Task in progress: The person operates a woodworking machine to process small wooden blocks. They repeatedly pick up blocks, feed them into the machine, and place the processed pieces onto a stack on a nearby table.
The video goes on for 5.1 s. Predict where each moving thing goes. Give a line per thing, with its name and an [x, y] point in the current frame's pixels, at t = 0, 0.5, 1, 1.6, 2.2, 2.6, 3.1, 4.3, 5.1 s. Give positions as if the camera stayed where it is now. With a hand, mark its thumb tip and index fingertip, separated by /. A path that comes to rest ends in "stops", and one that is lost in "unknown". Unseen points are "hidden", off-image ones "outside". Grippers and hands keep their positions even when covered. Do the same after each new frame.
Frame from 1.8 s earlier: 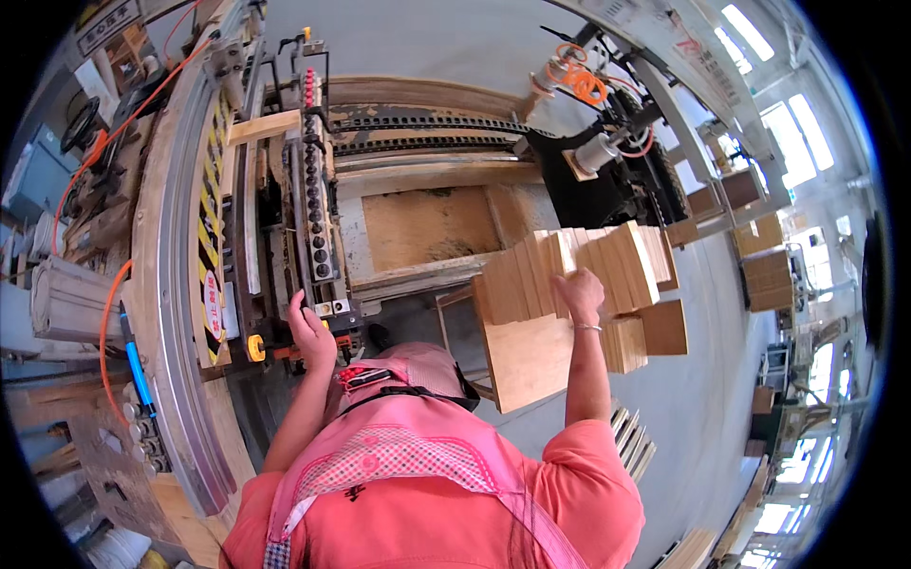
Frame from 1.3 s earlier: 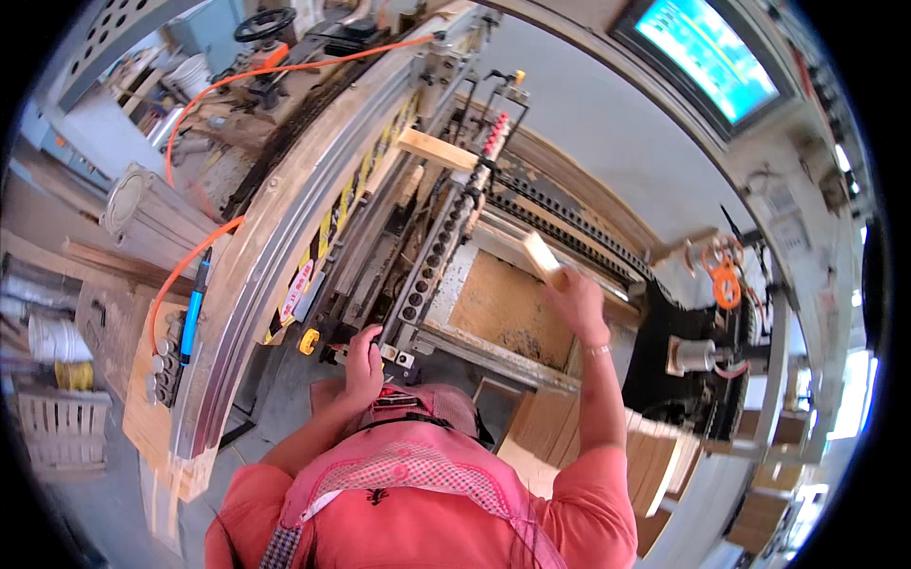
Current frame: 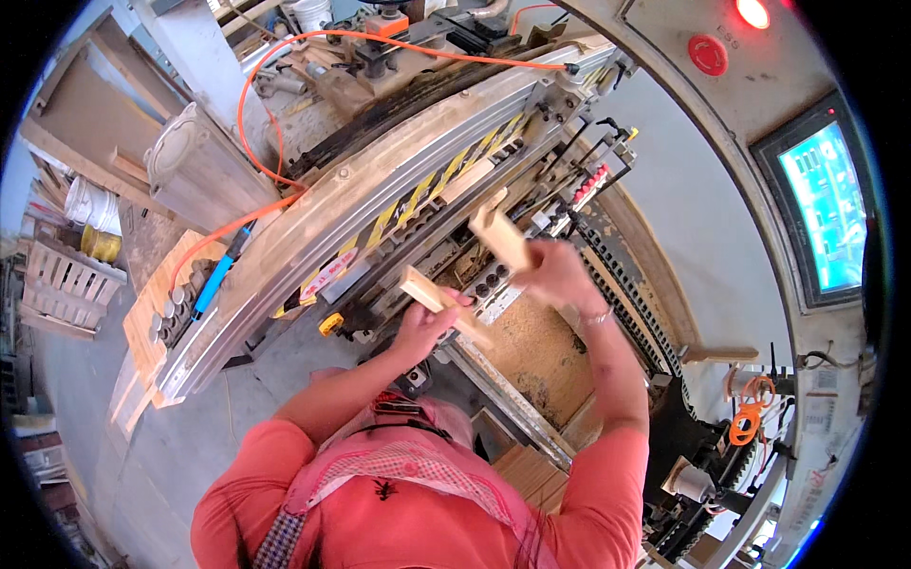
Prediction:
small wooden block: [446, 307] [394, 346] [398, 347] [398, 351] [398, 349] [405, 345] [407, 346] [403, 362] [417, 358]
small wooden block: [504, 240] [514, 175] stops
left hand: [453, 314]/[454, 296] [398, 360]/[393, 340] [399, 363]/[395, 341] [398, 370]/[394, 345] [399, 368]/[394, 345] [402, 369]/[394, 344] [400, 368]/[392, 345] [417, 377]/[423, 364] [413, 376]/[411, 361]
right hand: [516, 280]/[526, 265] [519, 199]/[535, 190] [525, 196]/[541, 193] [524, 194]/[538, 190] [522, 191]/[537, 188] [519, 192]/[534, 189] [518, 190]/[532, 189] [523, 190]/[539, 187] [525, 191]/[533, 188]

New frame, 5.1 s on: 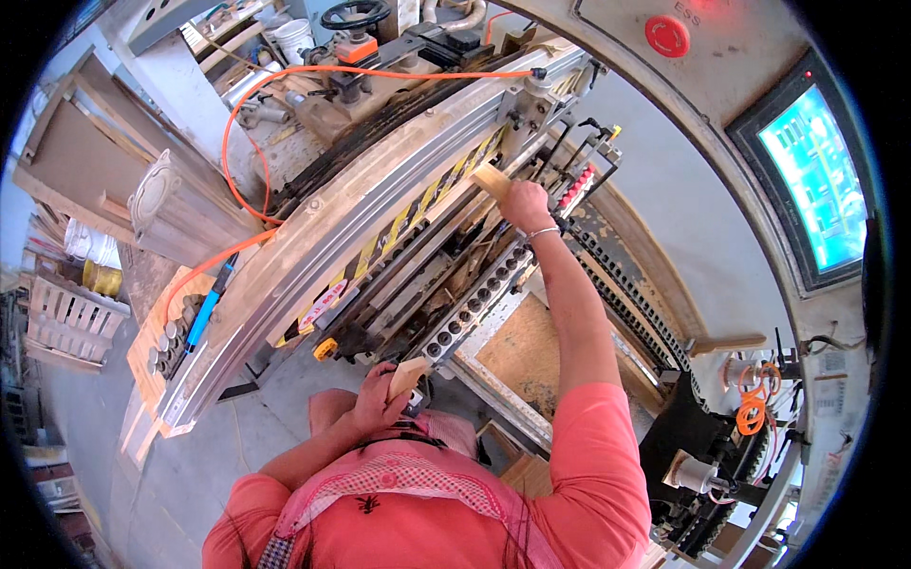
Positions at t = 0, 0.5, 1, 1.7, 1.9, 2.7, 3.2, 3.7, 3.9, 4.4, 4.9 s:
small wooden block: [407, 377] [407, 377] [406, 376] [402, 377] [403, 377] [400, 375] [405, 375] [296, 423] [211, 443] [169, 390] [178, 374]
small wooden block: [495, 184] [495, 184] [496, 183] [501, 177] [501, 176] [499, 176] [502, 177] [512, 176] [509, 182] [512, 190] [512, 190]
left hand: [409, 395]/[406, 381] [408, 391]/[404, 378] [407, 392]/[403, 377] [406, 392]/[399, 380] [409, 392]/[402, 376] [406, 390]/[401, 373] [409, 393]/[402, 376] [308, 436]/[297, 422] [202, 442]/[208, 437] [166, 385]/[165, 381] [177, 377]/[178, 374]
right hand: [507, 201]/[514, 197] [508, 202]/[514, 198] [507, 201]/[514, 198] [511, 199]/[523, 194] [510, 197]/[521, 191] [511, 195]/[519, 192] [508, 194]/[522, 191] [520, 185]/[534, 174] [519, 191]/[534, 178] [532, 300]/[541, 294] [536, 345]/[543, 340]

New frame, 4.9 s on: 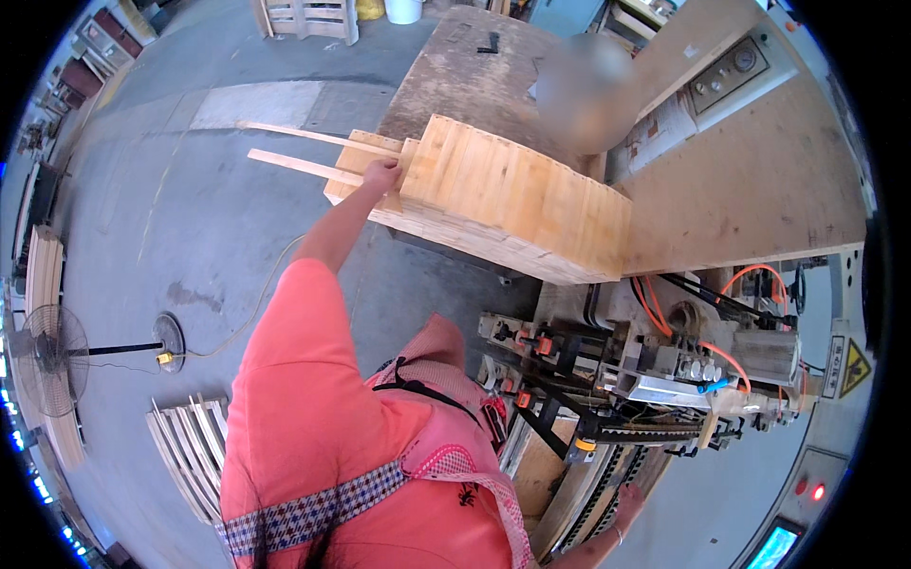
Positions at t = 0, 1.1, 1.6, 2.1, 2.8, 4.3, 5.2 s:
small wooden block: [707, 430] [707, 430] [707, 430] [707, 430] [709, 412] [625, 463] [600, 425]
small wooden block: hidden hidden outside [682, 477] [711, 415] [636, 463] [707, 405]
left hand: [402, 168]/[402, 165] [429, 260]/[433, 258] [434, 288]/[437, 287] [574, 403]/[580, 401] [621, 439]/[625, 433] [618, 475]/[622, 465] [604, 430]/[604, 426]
right hand: [624, 488]/[627, 489] outside outside [665, 496]/[670, 500] [699, 432]/[704, 433] [611, 485]/[620, 481] [696, 418]/[703, 422]

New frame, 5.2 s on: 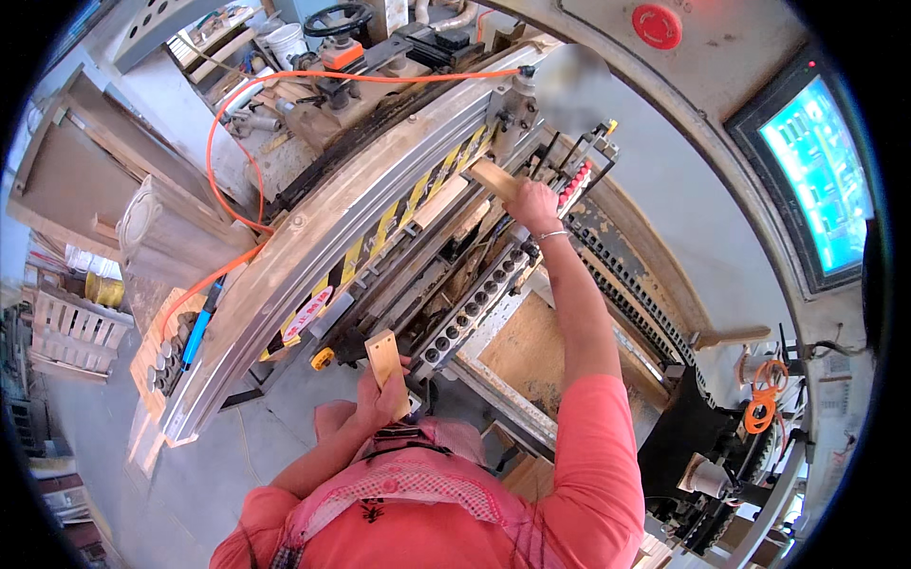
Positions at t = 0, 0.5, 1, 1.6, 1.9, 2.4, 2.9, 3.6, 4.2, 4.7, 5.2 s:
small wooden block: [387, 370] [380, 374] [384, 373] [383, 376] [387, 371] [346, 414] [189, 446] [184, 378] hidden hidden hidden
left hand: [395, 369]/[402, 359] [383, 372]/[394, 366] [393, 371]/[396, 363] [391, 377]/[396, 369] [398, 385]/[400, 370] [364, 417]/[366, 408] [184, 444]/[185, 442] [176, 382]/[188, 383] [168, 384]/[167, 383] [205, 440]/[201, 436] [365, 395]/[361, 379]
right hand: [507, 204]/[522, 192] [503, 202]/[520, 195] [501, 199]/[513, 192] [496, 198]/[514, 192] [496, 197]/[514, 191] [504, 190]/[524, 186] [519, 194]/[532, 175] [550, 377]/[558, 373] [518, 446]/[533, 446] [545, 378]/[556, 378] [507, 201]/[524, 185]

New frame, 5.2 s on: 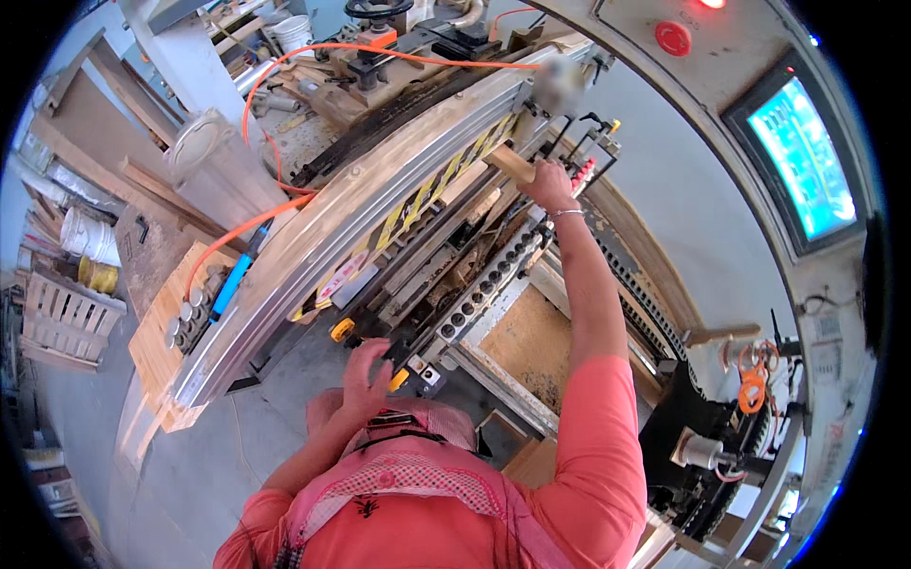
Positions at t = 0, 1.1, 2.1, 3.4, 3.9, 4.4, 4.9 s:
small wooden block: hidden hidden hidden hidden [602, 502] [626, 476] [603, 306]
left hand: [386, 367]/[383, 351] [415, 360]/[406, 339] [415, 363]/[407, 340] [403, 359]/[403, 332] [418, 361]/[420, 332] [431, 361]/[435, 333] [436, 358]/[438, 332]
right hand: [522, 187]/[538, 173] [517, 194]/[530, 187] [515, 188]/[524, 184] [517, 192]/[534, 178] [589, 499]/[603, 511] [604, 471]/[620, 473] [611, 314]/[601, 303]

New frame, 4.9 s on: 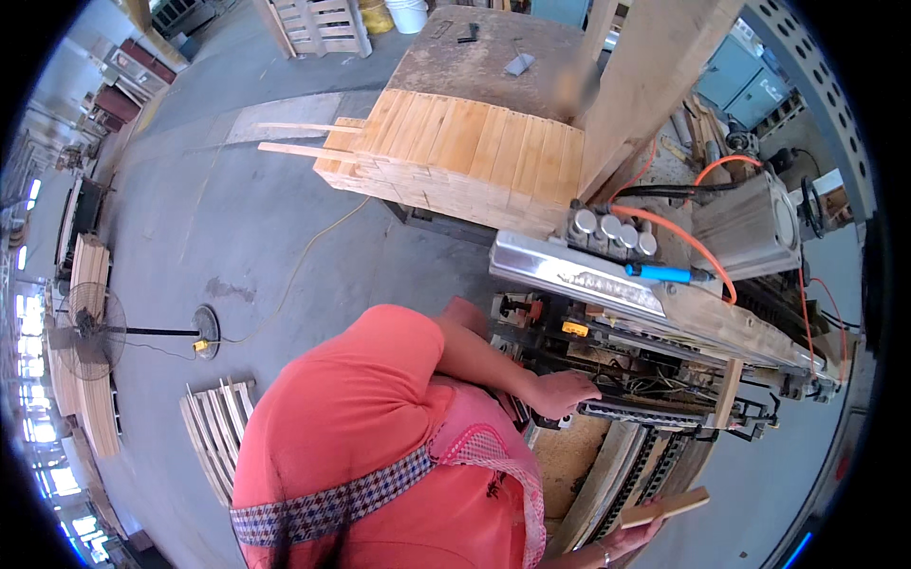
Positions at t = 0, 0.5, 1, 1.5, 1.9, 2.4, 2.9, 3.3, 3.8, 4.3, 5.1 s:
small wooden block: [727, 393] [727, 393] [724, 375] [712, 401] [644, 396] [581, 390] [582, 390] [584, 392] [582, 391] [581, 392] [588, 395]
small wooden block: [665, 508] [722, 412] [728, 376] [713, 404] [714, 397] [720, 373] [726, 373] stops
left hand: [574, 409]/[597, 399] [581, 410]/[602, 396] [578, 406]/[598, 393] [641, 412]/[656, 388] [634, 403]/[643, 393] [573, 396]/[583, 386] [572, 396]/[587, 386] [576, 400]/[589, 388] [573, 399]/[586, 387] [571, 400]/[583, 388] [581, 412]/[591, 391]
right hand: [663, 518]/[664, 504] [705, 436]/[714, 437] [715, 393]/[721, 398] [697, 427]/[707, 424] [696, 423]/[706, 421] [705, 390]/[715, 395] [716, 387]/[720, 395] [716, 385]/[718, 394] [717, 381]/[720, 389] stops

